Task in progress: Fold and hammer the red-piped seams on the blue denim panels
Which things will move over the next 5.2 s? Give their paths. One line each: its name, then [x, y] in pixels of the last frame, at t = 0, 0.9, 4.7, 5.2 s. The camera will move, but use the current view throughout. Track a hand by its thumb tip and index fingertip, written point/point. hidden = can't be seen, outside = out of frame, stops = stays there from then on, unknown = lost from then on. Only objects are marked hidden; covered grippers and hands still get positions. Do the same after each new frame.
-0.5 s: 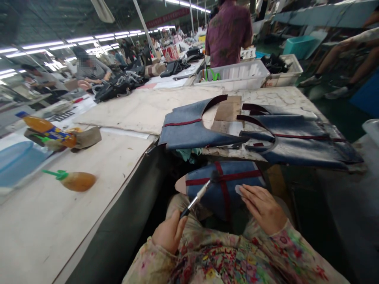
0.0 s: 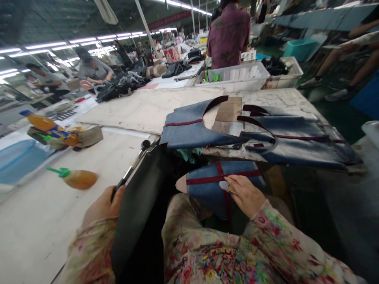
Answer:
black-handled hammer: [129, 173] [96, 184] stops
blue denim panel with red seams: [224, 184] [220, 177] hidden hidden
blue denim panel with red seams: [299, 139] [299, 139] hidden [359, 130]
small pale gray seam pressing tool: [224, 185] [217, 191] hidden outside
left hand: [125, 188]/[121, 192] [207, 184]/[213, 177] [207, 171]/[210, 171] [207, 172]/[210, 172]
right hand: [233, 190]/[225, 179] [221, 192]/[216, 179] unknown

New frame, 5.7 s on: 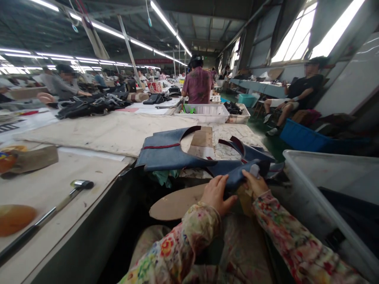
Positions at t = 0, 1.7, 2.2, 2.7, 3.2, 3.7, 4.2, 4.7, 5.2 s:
blue denim panel with red seams: [238, 173] [241, 171] [219, 152] [169, 159] [196, 202] [199, 208] [197, 204] stops
small pale gray seam pressing tool: [254, 170] hidden hidden hidden [211, 167] [238, 200] [237, 209] stops
left hand: [237, 199]/[230, 177] [214, 184]/[217, 179] [170, 178]/[173, 173] [99, 202]/[97, 191] [160, 226]/[159, 218] [150, 208]/[152, 200] [213, 204]/[215, 191] [212, 207]/[214, 194] [212, 208]/[213, 196]

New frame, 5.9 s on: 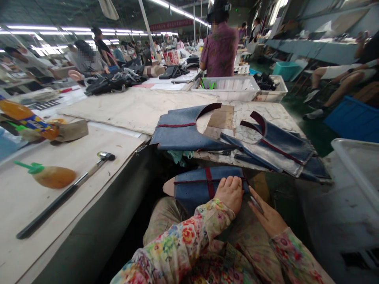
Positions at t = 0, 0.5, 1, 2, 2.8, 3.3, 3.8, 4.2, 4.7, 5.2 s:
small pale gray seam pressing tool: [255, 203] [249, 181] [235, 181] [215, 183] [213, 183] [214, 179] [202, 183] [191, 183] [176, 183] [207, 182]
left hand: [245, 191]/[242, 179] [250, 191]/[245, 177] [235, 191]/[233, 179] [207, 202]/[208, 188] [209, 192]/[211, 185] [207, 191]/[209, 184] [198, 193]/[200, 184] [186, 193]/[189, 184] [173, 195]/[175, 186] [177, 194]/[178, 185]
right hand: [250, 206]/[249, 189] [255, 189]/[252, 177] [240, 188]/[234, 179] [219, 189]/[214, 181] [216, 186]/[211, 182] [218, 184]/[213, 178] [207, 186]/[202, 183] [195, 187]/[190, 184] [179, 187]/[175, 186] [212, 186]/[204, 183]

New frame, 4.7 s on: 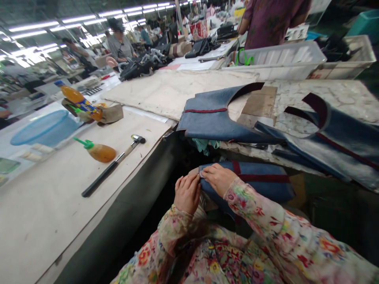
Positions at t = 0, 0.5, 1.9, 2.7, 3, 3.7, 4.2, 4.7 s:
black-handled hammer: [118, 160] [118, 160] [195, 187] [227, 200] [222, 195] [246, 189] [261, 183] [235, 187]
small pale gray seam pressing tool: [203, 174] [239, 178] [263, 194] [265, 195] stops
left hand: [199, 186]/[202, 176] [203, 185]/[205, 175] [183, 200]/[183, 205] [211, 210]/[212, 208] [212, 206]/[212, 205] [233, 199]/[228, 203] [246, 194]/[240, 197] [225, 197]/[220, 201]
right hand: [206, 179]/[201, 176] [246, 184]/[235, 178] [270, 205]/[262, 192] [270, 204]/[263, 191] [273, 207]/[266, 193] [276, 208]/[268, 194] stops

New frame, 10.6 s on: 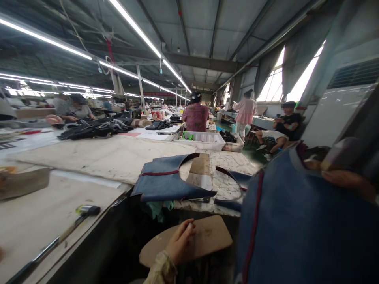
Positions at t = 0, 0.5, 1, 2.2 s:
blue denim panel with red seams: hidden [194, 223] [156, 224] [199, 240]
small pale gray seam pressing tool: hidden [261, 167] [200, 176] [209, 203]
left hand: [190, 224]/[193, 221] [130, 226]/[128, 216] unknown

